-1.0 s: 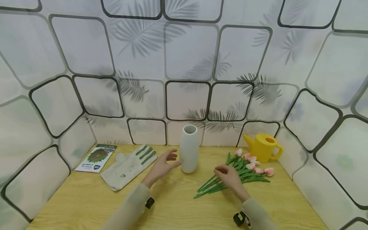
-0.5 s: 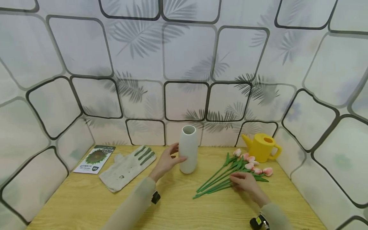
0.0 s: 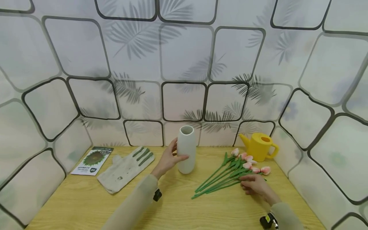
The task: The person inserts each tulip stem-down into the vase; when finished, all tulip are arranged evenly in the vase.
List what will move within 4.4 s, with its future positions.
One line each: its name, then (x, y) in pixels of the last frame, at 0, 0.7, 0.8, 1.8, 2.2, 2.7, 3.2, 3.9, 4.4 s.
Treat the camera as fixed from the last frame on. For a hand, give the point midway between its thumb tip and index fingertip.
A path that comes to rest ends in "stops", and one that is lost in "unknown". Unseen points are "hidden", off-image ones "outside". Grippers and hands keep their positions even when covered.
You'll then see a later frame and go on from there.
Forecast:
pink tulip with green stem: (239, 181) (241, 184) (242, 184) (247, 171) (240, 167) (228, 162) (222, 157) (226, 145) (228, 138)
right hand: (240, 181) (241, 182) (241, 181) (244, 169) (237, 164) (227, 156) (223, 153) (224, 142) (227, 133)

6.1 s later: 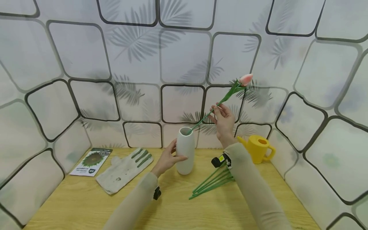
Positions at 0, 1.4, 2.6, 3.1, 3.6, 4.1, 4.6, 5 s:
pink tulip with green stem: (218, 105) (189, 119) (181, 126) stops
right hand: (215, 104) (188, 125) (183, 129) (191, 128) (200, 136) (212, 154) (222, 166) (227, 176)

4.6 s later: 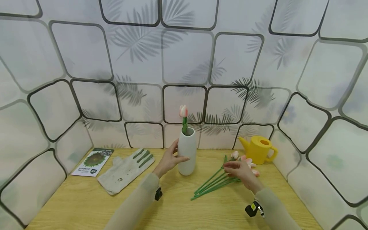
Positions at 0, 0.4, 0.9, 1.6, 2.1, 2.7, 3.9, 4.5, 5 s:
pink tulip with green stem: (227, 181) (227, 181) (228, 181) (229, 178) (232, 169) (227, 163) (220, 138) (216, 125) (206, 116)
right hand: (224, 166) (228, 177) (230, 182) (231, 174) (234, 165) (230, 155) (221, 133) (213, 122) (203, 115)

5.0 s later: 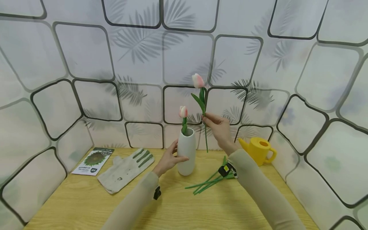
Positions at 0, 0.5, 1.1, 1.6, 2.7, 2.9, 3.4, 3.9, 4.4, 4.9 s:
pink tulip with green stem: (204, 115) (193, 105) (184, 102) (179, 98) (185, 123) (184, 124) (184, 127) (186, 130) stops
right hand: (203, 115) (192, 107) (184, 103) (179, 100) (186, 125) (186, 127) (186, 130) (191, 130) (198, 137) (211, 152)

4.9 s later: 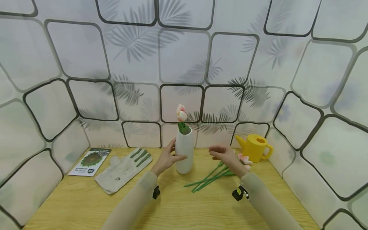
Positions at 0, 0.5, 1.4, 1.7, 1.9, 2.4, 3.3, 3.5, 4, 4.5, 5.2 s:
pink tulip with green stem: (219, 177) (219, 177) (219, 177) (219, 177) (221, 176) (225, 170) (221, 157) (223, 151) (225, 138) (227, 127) (229, 112)
right hand: (209, 150) (219, 163) (222, 175) (222, 175) (223, 173) (226, 165) (223, 152) (225, 147) (228, 132) (230, 123) (232, 107)

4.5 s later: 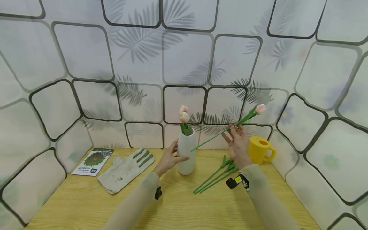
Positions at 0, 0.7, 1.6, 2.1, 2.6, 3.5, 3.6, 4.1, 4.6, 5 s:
pink tulip with green stem: (230, 128) (231, 113) (213, 113) (203, 116) (194, 119) (187, 126) stops
right hand: (232, 124) (235, 108) (212, 110) (202, 113) (195, 121) (191, 126) (191, 126) (196, 129) (204, 135) (211, 142)

